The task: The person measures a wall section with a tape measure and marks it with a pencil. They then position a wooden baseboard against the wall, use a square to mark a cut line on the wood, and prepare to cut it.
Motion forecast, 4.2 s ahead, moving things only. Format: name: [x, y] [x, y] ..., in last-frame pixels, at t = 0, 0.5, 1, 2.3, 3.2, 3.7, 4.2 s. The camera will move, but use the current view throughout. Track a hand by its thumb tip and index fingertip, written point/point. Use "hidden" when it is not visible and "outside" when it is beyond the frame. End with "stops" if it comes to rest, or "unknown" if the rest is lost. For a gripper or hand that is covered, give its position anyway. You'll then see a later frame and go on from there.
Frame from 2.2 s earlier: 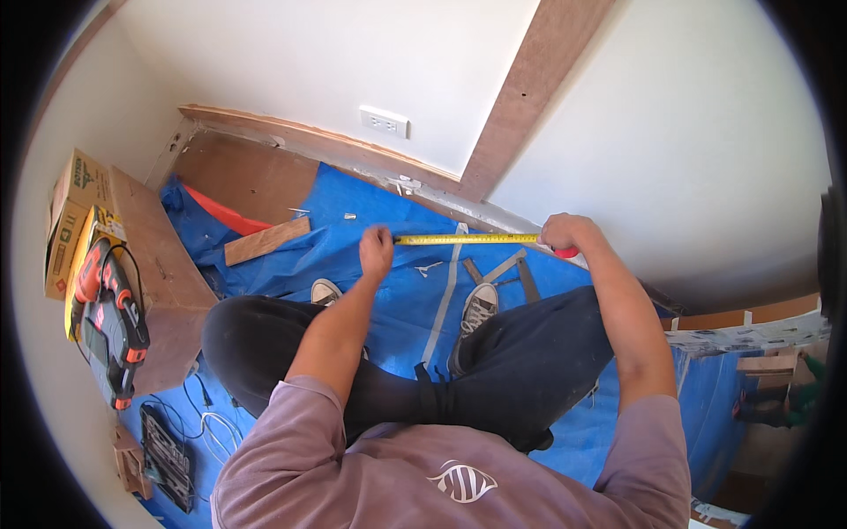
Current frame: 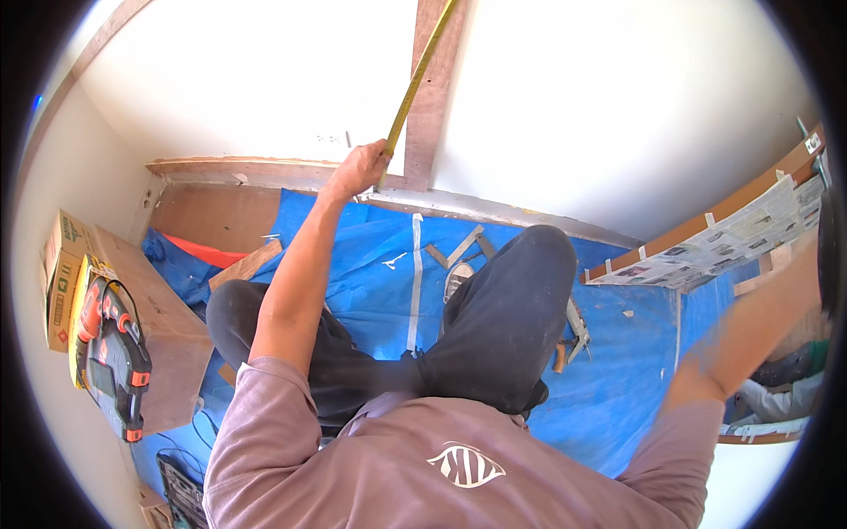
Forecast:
red tape measure with yellow blade: [421, 73] [683, 22] [668, 51] [672, 106] [679, 94] [685, 97] [669, 85]
left hand: [386, 155]/[386, 154] [389, 171]/[390, 169] [395, 165]/[395, 164] [405, 168]/[404, 165] [424, 41]/[405, 36] [422, 30]/[410, 34] [424, 30]/[412, 34]

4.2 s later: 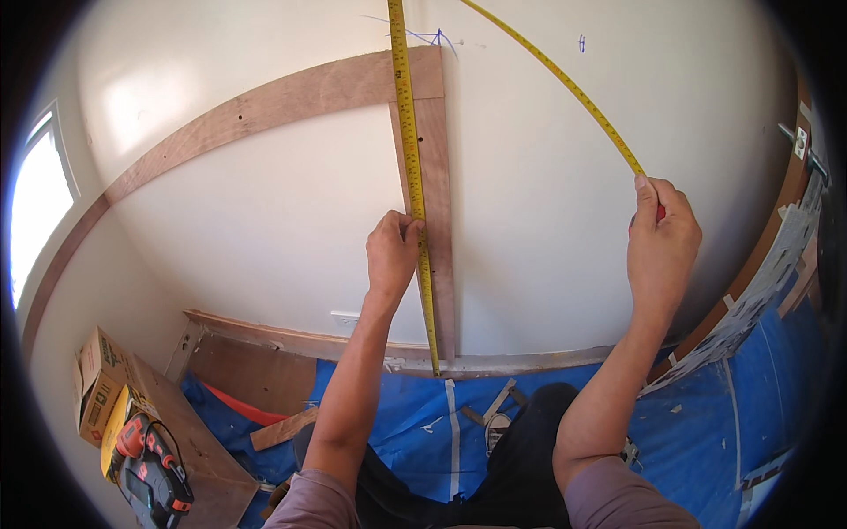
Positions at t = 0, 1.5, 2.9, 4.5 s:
left hand: [418, 221]/[408, 226] [418, 221]/[408, 226] [420, 224]/[411, 231] [422, 261]/[413, 265]
right hand: [645, 182]/[643, 192] [643, 177]/[644, 188] [643, 180]/[641, 188] [646, 176]/[656, 167]

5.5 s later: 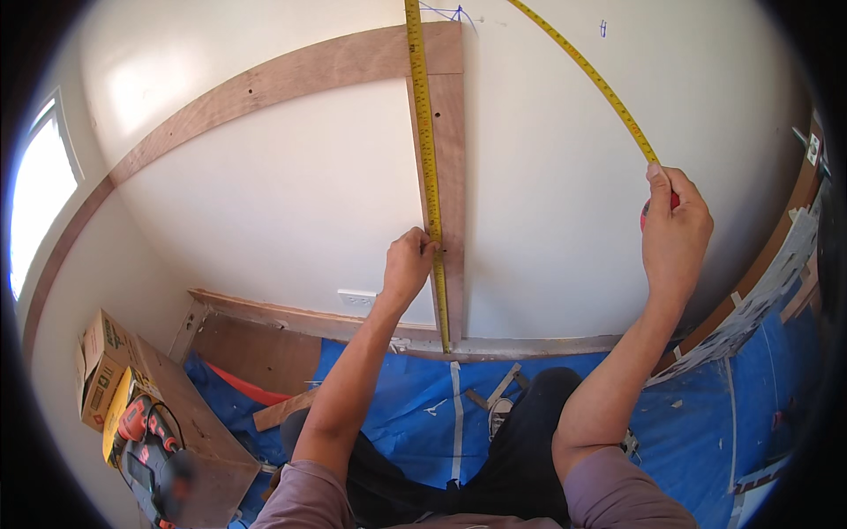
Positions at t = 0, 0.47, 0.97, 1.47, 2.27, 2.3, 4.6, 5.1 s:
red tape measure with yellow blade: [660, 208] [661, 207] [655, 213] [489, 183] outside outside outside outside
left hand: [435, 243]/[425, 244] [435, 243]/[425, 244] [363, 229]/[355, 228] [243, 251]/[242, 247] [234, 256]/[233, 253] [236, 255]/[235, 252] [297, 232]/[266, 204] [351, 347]/[349, 322]
right hand: [660, 168]/[655, 178] [659, 167]/[654, 178] [651, 158]/[655, 160] [434, 162]/[452, 170] [335, 18]/[371, 23] [329, 7]/[366, 11] outside outside

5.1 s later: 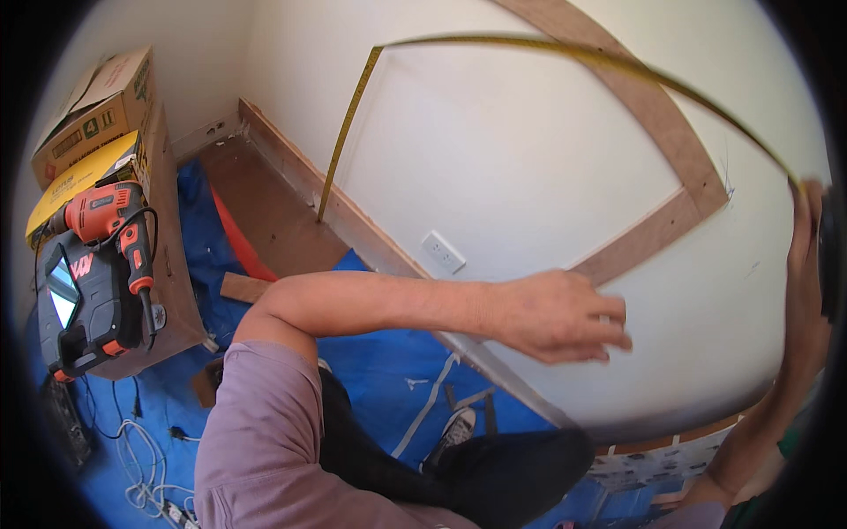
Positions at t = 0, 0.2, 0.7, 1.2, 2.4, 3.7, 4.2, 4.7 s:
red tape measure with yellow blade: [803, 198] [716, 333] [574, 366] [552, 390] [560, 401] [554, 361] [426, 277] [310, 278]
left hand: [600, 354]/[625, 340] [608, 481]/[620, 459] [528, 502]/[552, 477] [426, 441]/[438, 411] [420, 431]/[435, 401] [575, 345]/[551, 317] [422, 293]/[420, 283] [304, 295]/[306, 286]
right hand: [794, 231]/[799, 225] [713, 327]/[718, 325] [567, 366]/[571, 371] [545, 392]/[548, 396] [548, 393]/[555, 403] [584, 335]/[558, 336] [524, 369]/[528, 368] [518, 390]/[524, 390]

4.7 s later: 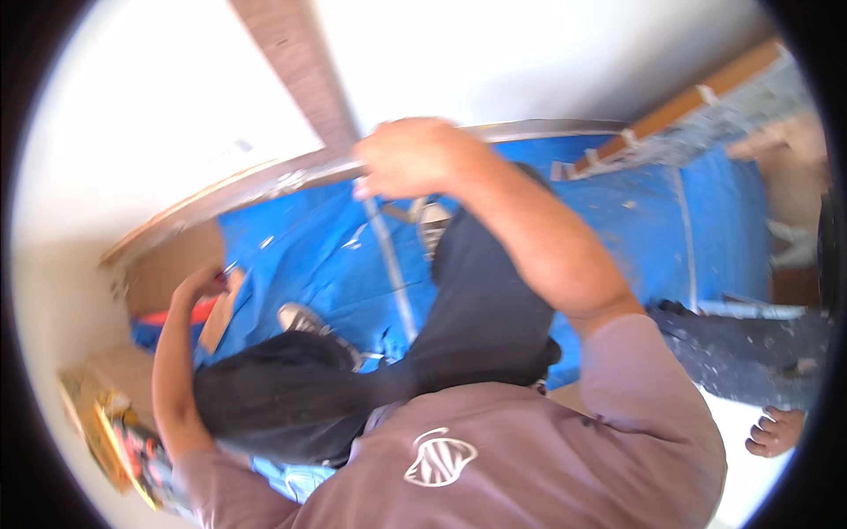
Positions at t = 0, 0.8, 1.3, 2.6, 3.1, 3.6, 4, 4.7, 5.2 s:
red tape measure with yellow blade: [216, 279] hidden hidden [249, 261] [241, 254] [242, 250] [235, 258] stops
left hand: [226, 293]/[223, 284] [248, 279]/[244, 268] [250, 275]/[247, 264] [266, 270]/[264, 264] [256, 268]/[254, 260] [254, 265]/[251, 256] [251, 271]/[249, 259] stops
right hand: [362, 199]/[386, 181] [370, 197]/[381, 181] [367, 221]/[371, 204] unknown

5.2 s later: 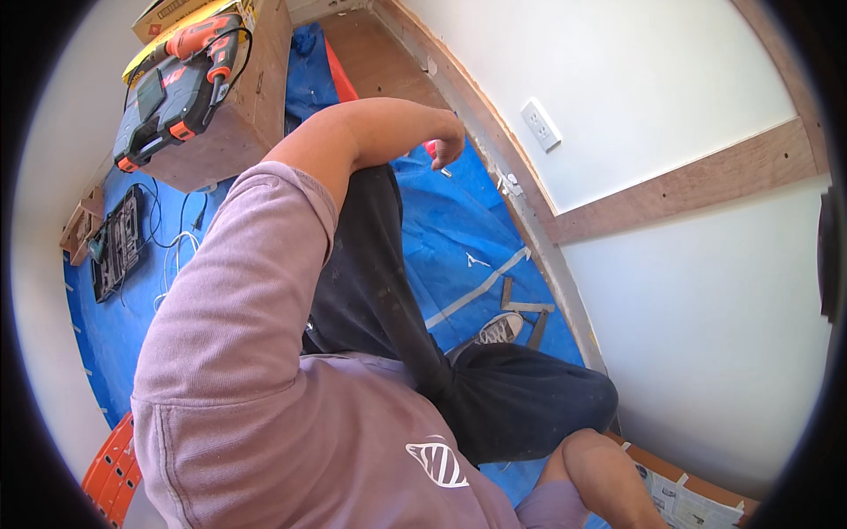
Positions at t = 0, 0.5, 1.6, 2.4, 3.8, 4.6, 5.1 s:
red tape measure with yellow blade: [433, 149] [430, 146] [432, 153] [406, 122] [414, 125] [424, 135] [440, 150]
left hand: [428, 168]/[437, 164] [426, 167]/[434, 163] [429, 179]/[431, 172] [430, 142]/[417, 139] [424, 140]/[424, 138] [430, 159]/[432, 149] [438, 173]/[444, 166]

